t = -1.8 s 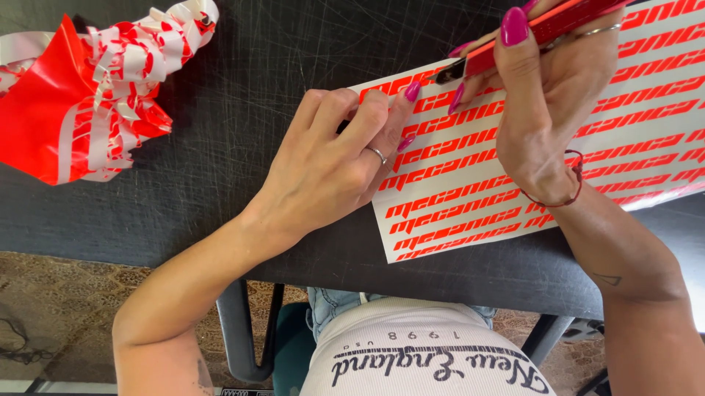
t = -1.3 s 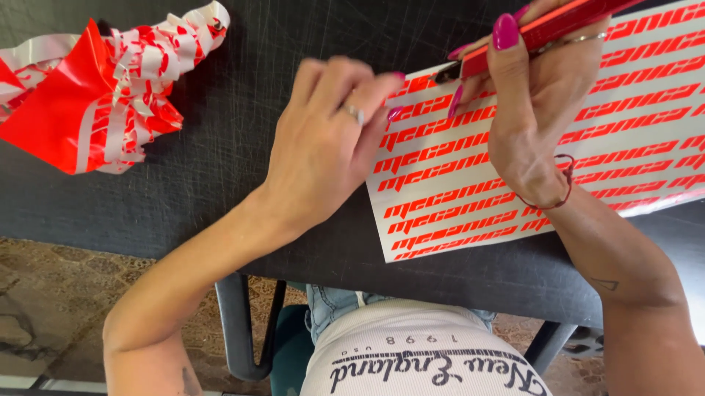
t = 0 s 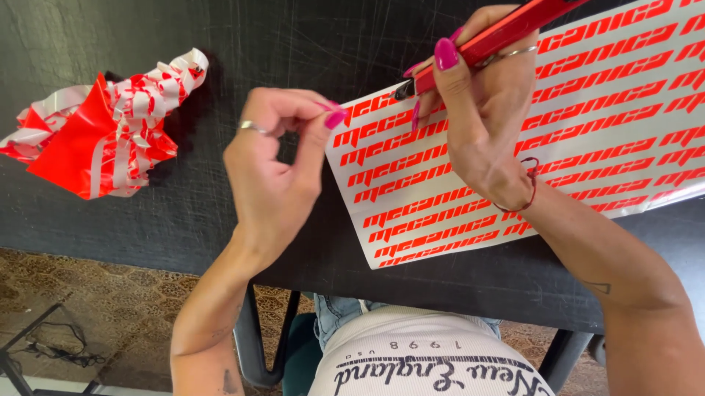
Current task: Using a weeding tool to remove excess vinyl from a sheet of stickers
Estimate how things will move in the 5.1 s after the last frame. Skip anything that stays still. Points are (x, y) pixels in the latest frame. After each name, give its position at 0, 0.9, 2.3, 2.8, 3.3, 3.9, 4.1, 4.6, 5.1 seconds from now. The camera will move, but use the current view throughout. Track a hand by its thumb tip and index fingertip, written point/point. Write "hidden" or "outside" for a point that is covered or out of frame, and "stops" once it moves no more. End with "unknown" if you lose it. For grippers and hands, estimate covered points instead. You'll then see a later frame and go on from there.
red and black utility knife: (496, 41) (446, 56) (459, 55) (458, 158) (475, 104) (493, 52) stops
left hand: (329, 113)/(323, 119) (324, 144)/(332, 125) (333, 137)/(332, 119) (335, 136)/(329, 123) (344, 120)/(334, 122) (334, 122)/(339, 126) (345, 121)/(332, 123) (347, 120)/(335, 117) (348, 117)/(332, 116)
right hand: (442, 45)/(449, 52) (394, 61)/(406, 71) (397, 65)/(384, 108) (376, 159)/(379, 151) (410, 115)/(405, 104) (409, 72)/(436, 58) (410, 68)/(435, 58) stops

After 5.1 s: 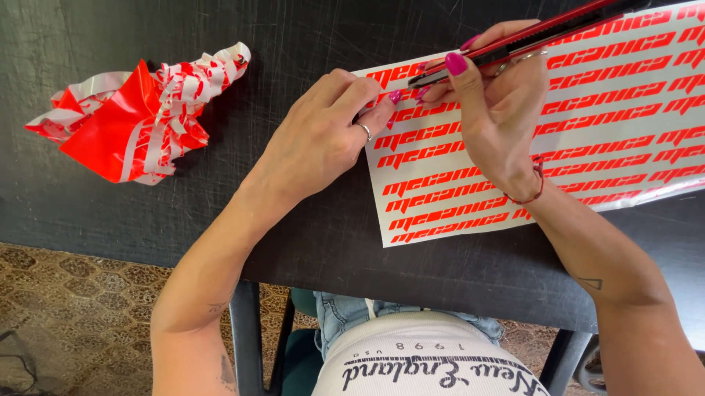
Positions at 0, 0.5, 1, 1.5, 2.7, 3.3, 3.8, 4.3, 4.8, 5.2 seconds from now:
red and black utility knife: (527, 40) (518, 42) (528, 49) (527, 45) (471, 69) (493, 53) (494, 56) (503, 53) stops
white sheet of red mecanica stickers: (535, 130) (535, 130) (535, 130) (535, 130) (546, 131) (539, 121) (539, 121) (539, 121) (539, 121) (548, 113)
left hand: (384, 105)/(371, 102) (384, 103)/(370, 100) (383, 104)/(373, 100) (386, 109)/(384, 76) (390, 118)/(395, 98) (396, 111)/(391, 91) (399, 108)/(382, 106) (391, 103)/(403, 74) (409, 103)/(418, 79) (398, 117)/(399, 120)
right hand: (453, 53)/(474, 46) (450, 51)/(468, 50) (448, 58)/(455, 70) (454, 56)/(474, 49) (484, 53)/(457, 60) (470, 42)/(486, 42) (471, 44)/(488, 45) (478, 42)/(498, 38) (477, 42)/(493, 39) (510, 12)/(492, 32)

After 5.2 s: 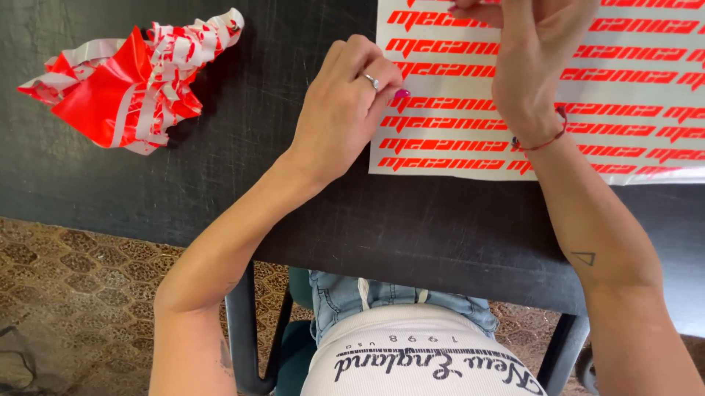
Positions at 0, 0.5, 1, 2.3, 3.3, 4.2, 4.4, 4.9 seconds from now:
red and black utility knife: (494, 5) (500, 4) (501, 1) outside outside outside stops
left hand: (392, 82)/(392, 84) (387, 82)/(388, 83) (390, 82)/(388, 83) (406, 78)/(425, 31) (390, 65)/(390, 66) (392, 68)/(393, 66) (395, 70)/(412, 30) (399, 68)/(412, 21)
right hand: outside outside outside/(491, 11) outside outside outside outside outside

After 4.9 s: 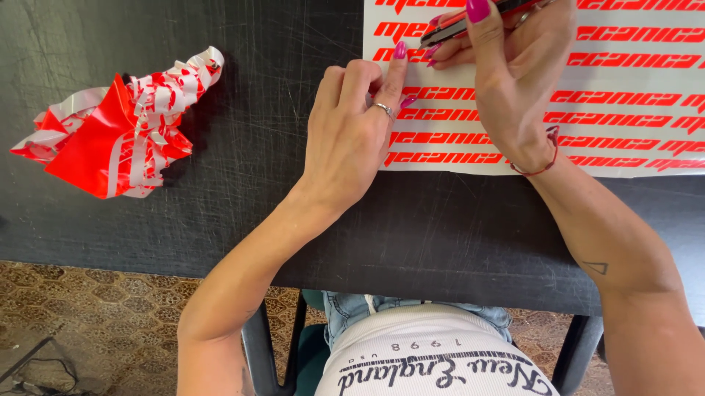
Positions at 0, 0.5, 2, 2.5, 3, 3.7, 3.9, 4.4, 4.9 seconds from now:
red and black utility knife: (498, 10) (505, 6) (489, 12) outside (522, 10) (558, 31) (559, 31) (561, 30) (588, 31)
white sheet of red mecanica stickers: (534, 77) (534, 77) (534, 77) (563, 75) (547, 91) (540, 76) (540, 76) (540, 76) (567, 75)
left hand: (388, 86)/(395, 45) (398, 100)/(419, 48) (393, 82)/(401, 83) (393, 93)/(433, 100) (376, 113)/(425, 105) (400, 104)/(433, 74) (417, 101)/(425, 69) (416, 108)/(436, 65) (426, 111)/(443, 66)
right hand: outside/(480, 8) outside/(500, 3) outside/(478, 13) outside (525, 26)/(502, 50) (504, 25)/(519, 28) (506, 25)/(517, 28) (503, 25)/(520, 28) (529, 29)/(530, 28)

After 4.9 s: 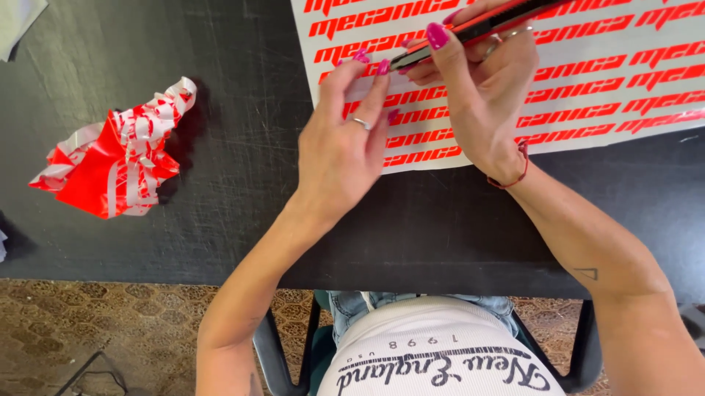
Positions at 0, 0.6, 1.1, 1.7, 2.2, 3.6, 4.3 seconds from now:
red and black utility knife: (490, 24) outside outside outside outside outside outside
white sheet of red mecanica stickers: (492, 66) (480, 51) stops
left hand: (379, 114)/(379, 71) (368, 81)/(366, 78) (371, 82)/(370, 75) (373, 82)/(369, 74) (369, 82)/(366, 52) (366, 76)/(360, 61) (365, 76)/(361, 62)
right hand: (433, 30)/(441, 28) outside outside outside outside outside outside

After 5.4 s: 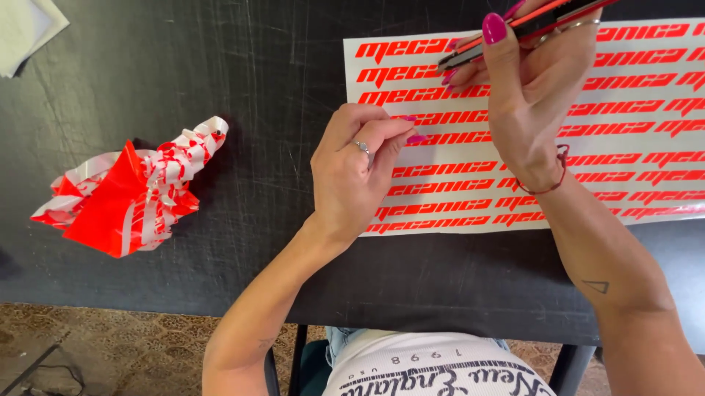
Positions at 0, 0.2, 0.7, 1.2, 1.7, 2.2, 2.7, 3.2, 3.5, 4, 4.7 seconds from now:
red and black utility knife: (540, 21) (534, 21) (537, 18) outside outside (530, 2) (533, 131) (572, 28) (657, 15) (665, 11) (647, 18)
left hand: (404, 129)/(409, 122) (405, 129)/(407, 122) (405, 129)/(407, 121) (402, 125)/(405, 119) (403, 124)/(405, 120) (403, 122)/(407, 119) (394, 122)/(394, 115) (468, 132)/(476, 131) (470, 140)/(488, 132) (467, 132)/(477, 133) (473, 131)/(478, 133)
right hand: (491, 11)/(517, 16) (490, 10)/(520, 18) (504, 5)/(539, 12) outside outside outside/(522, 1) (449, 123)/(463, 110) (616, 7)/(606, 28) outside/(649, 0) (599, 5)/(623, 9) (600, 2)/(617, 16)

